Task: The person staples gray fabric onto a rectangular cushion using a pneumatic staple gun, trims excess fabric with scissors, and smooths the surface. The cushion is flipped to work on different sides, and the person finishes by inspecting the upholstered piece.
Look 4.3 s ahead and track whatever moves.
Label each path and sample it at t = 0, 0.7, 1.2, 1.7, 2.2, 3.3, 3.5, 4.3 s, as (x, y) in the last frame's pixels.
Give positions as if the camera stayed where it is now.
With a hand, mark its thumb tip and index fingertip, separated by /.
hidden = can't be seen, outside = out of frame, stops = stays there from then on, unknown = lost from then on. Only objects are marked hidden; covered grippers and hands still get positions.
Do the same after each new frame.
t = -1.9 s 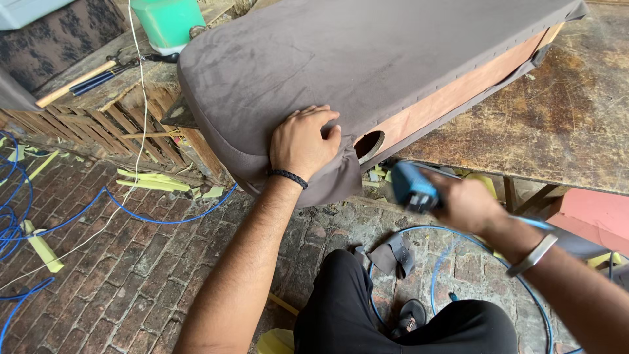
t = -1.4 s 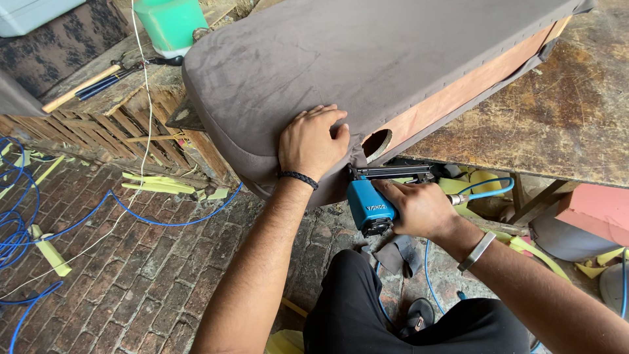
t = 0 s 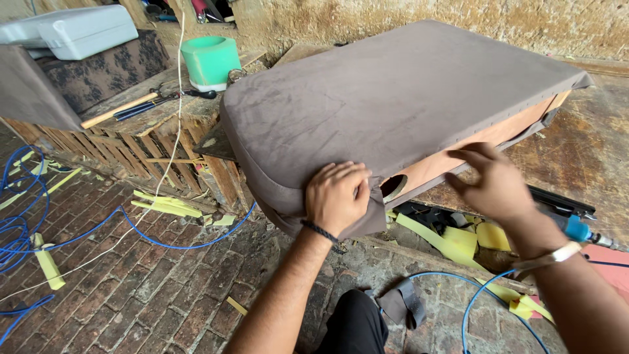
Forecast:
gray upholstered cushion: (383, 118) (375, 122) (387, 129) (423, 135) (412, 131) stops
large metal scissors: hidden hidden hidden (266, 96) (266, 97) (240, 154) (296, 192) outside
left hand: (365, 175)/(367, 171) (238, 189)/(235, 180) (304, 225)/(317, 220) (293, 227)/(305, 228) (273, 117)/(265, 99) (272, 198)/(276, 202) (314, 230)/(319, 213) (575, 279)/(560, 253)
right hand: (448, 179)/(450, 154) (364, 171)/(370, 143) (439, 160)/(426, 141) (315, 192)/(315, 141) (293, 133)/(294, 106) (306, 149)/(307, 128) (346, 211)/(337, 208) (527, 334)/(530, 320)

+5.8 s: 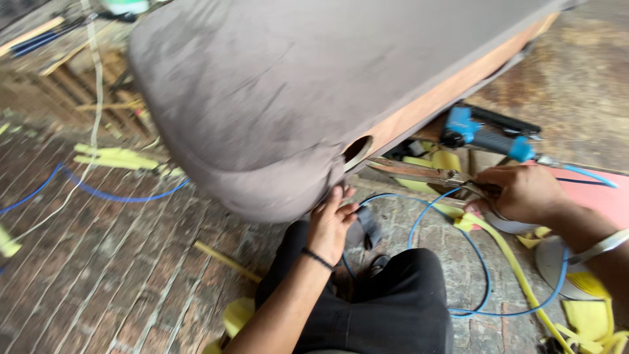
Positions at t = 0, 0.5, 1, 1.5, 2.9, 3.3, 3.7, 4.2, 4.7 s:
blue pneumatic staple gun: (486, 133) (485, 124) (563, 115) stops
large metal scissors: (447, 179) (468, 141) (571, 136) (437, 177) (439, 168) (431, 168) (431, 161) (423, 165) (413, 168)
long gray fabric strip: hidden hidden hidden (341, 190) (338, 201) (332, 203) (330, 205) (326, 207) (324, 211)
left hand: (337, 190)/(345, 188) (325, 184)/(330, 183) (336, 191)/(340, 194) (345, 180)/(359, 191) (359, 187)/(367, 197) (358, 187)/(364, 194) (359, 191)/(363, 202) (360, 201)/(364, 209) (357, 202)/(361, 215)
right hand: (468, 206)/(478, 181) (489, 151)/(495, 135) (552, 173)/(573, 164) (477, 201)/(482, 188) (482, 187)/(488, 175) (473, 188)/(479, 179) (468, 179)/(477, 167) (463, 178)/(472, 157) (457, 179)/(461, 164)

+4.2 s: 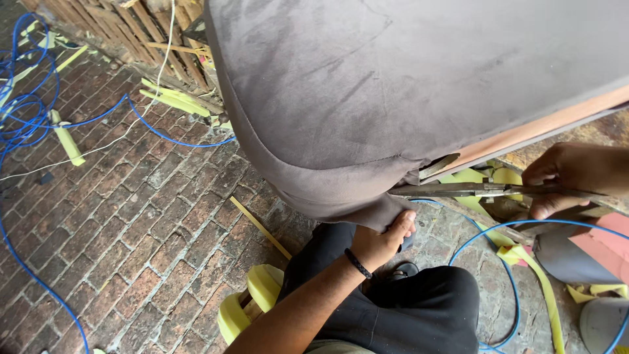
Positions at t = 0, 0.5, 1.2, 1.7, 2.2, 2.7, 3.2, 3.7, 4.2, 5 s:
gray upholstered cushion: (408, 69) (408, 69) (408, 69) (408, 69) (408, 69) (408, 69) (408, 69) (404, 61) (417, 111) (407, 110)
large metal scissors: (491, 190) (478, 189) (456, 195) (432, 211) (403, 233) (355, 238) (340, 242) (390, 265) (516, 312) (502, 293)
long gray fabric strip: (371, 211) (369, 216) (362, 224) (355, 226) (342, 226) (320, 202) (314, 193) (304, 169) (390, 231) (382, 217)
left hand: (412, 216)/(412, 224) (408, 216)/(408, 231) (410, 237)/(414, 243) (414, 251)/(419, 251) (412, 278)/(412, 284) (406, 295)/(402, 303) (343, 237)/(343, 242) (302, 167)/(287, 161) (384, 223)/(377, 217) (398, 228)/(397, 240)
right hand: (538, 219)/(557, 197) (529, 216)/(539, 201) (500, 220)/(507, 213) (461, 242)/(471, 238) (409, 267)/(426, 269) (348, 273)/(377, 288) (335, 272)/(356, 303) (391, 302)/(409, 313) outside (507, 350)/outside

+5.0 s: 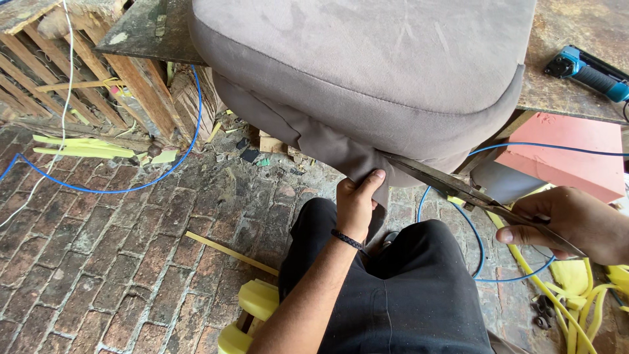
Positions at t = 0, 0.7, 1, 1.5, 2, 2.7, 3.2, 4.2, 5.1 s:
large metal scissors: (477, 198) (449, 198) (449, 184) (437, 191) (406, 173) (359, 143) (314, 123) (367, 240) (370, 246)
long gray fabric strip: (362, 169) (356, 168) (356, 166) (354, 167) (353, 166) (339, 168) (384, 218) (228, 241) hidden
left hand: (379, 173)/(381, 185) (381, 178)/(384, 190) (380, 181)/(381, 196) (381, 181)/(379, 202) (383, 185)/(383, 200) (383, 195)/(385, 208) (429, 255)/(425, 243) (288, 113)/(284, 103) (290, 149)/(273, 110)
right hand: (499, 239)/(522, 242) (453, 231)/(481, 239) (470, 220)/(506, 225) (452, 232)/(475, 236) (411, 207)/(442, 218) (360, 170)/(400, 186) (308, 140)/(353, 154) (372, 275)/(386, 283) (374, 275)/(384, 288)

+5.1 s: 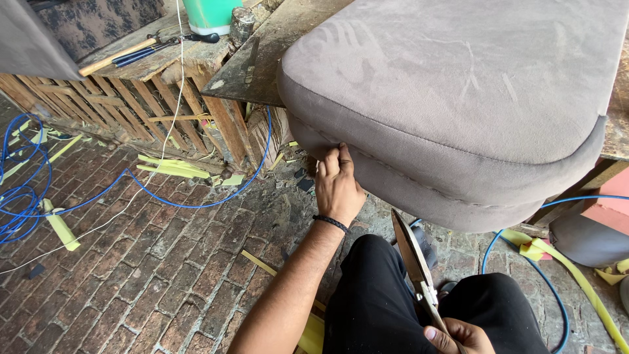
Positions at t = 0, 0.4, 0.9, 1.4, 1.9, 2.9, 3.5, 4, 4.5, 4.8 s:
gray upholstered cushion: (457, 84) (457, 84) (455, 79) (451, 72) (424, 63) stops
large metal scissors: (426, 292) (426, 293) (450, 256) (495, 269) (438, 260) (461, 199) (466, 158) (438, 230) (417, 221) (419, 215)
left hand: (350, 184)/(338, 147) (347, 185)/(336, 145) (417, 175)/(418, 148) (495, 208)/(478, 157) (352, 167)/(336, 110) (479, 216)/(464, 214) (492, 169)/(478, 168) (489, 143)/(487, 135) (450, 137)/(443, 138) (450, 140)/(448, 140)
right hand: (429, 326)/(440, 343) (425, 328)/(439, 343) (432, 292)/(438, 303) (468, 290)/(464, 308) (424, 293)/(431, 310) (584, 144)/(600, 135) (471, 223)/(468, 198) (415, 244)/(422, 256) (402, 232)/(417, 245) (402, 227)/(417, 239)

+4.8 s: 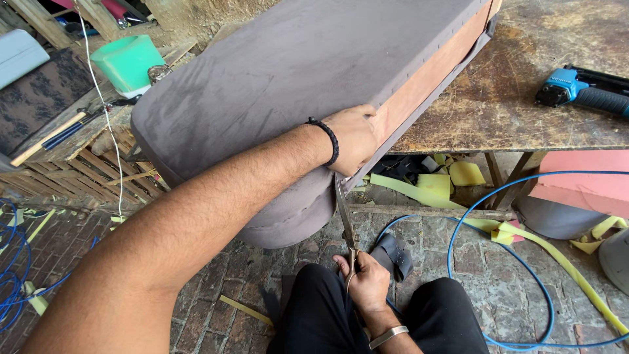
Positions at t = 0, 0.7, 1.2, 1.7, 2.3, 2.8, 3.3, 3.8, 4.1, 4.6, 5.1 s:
blue pneumatic staple gun: (588, 91) (588, 91) (588, 91) (588, 91) (588, 91) (588, 91) (588, 91) (588, 91) (588, 91) (588, 91) (601, 94)
large metal scissors: (350, 239) (349, 240) (346, 239) (346, 231) (345, 232) (349, 229) (383, 249) (383, 251) (383, 248) (364, 250) (363, 251)
small gray fabric scrap: hidden (351, 177) (353, 176) (355, 173) (373, 167) (392, 156) (360, 221) (336, 269) (347, 276) hidden hidden
left hand: (349, 165)/(350, 165) (358, 172)/(365, 165) (360, 176)/(366, 166) (363, 176)/(367, 168) (386, 168)/(385, 162) (401, 153)/(400, 151) (402, 154)/(397, 152) (337, 251)/(337, 252) (346, 263)/(348, 264) (382, 256)/(377, 255) (377, 264)/(372, 263)
right hand: (334, 255)/(353, 264) (331, 256)/(351, 266) (328, 256)/(349, 272) (326, 249)/(346, 265) (323, 255)/(341, 272) (326, 256)/(337, 275) (367, 274)/(374, 292) (369, 271)/(378, 291) (368, 275)/(378, 296) (353, 290)/(357, 297) (520, 116)/(583, 69)

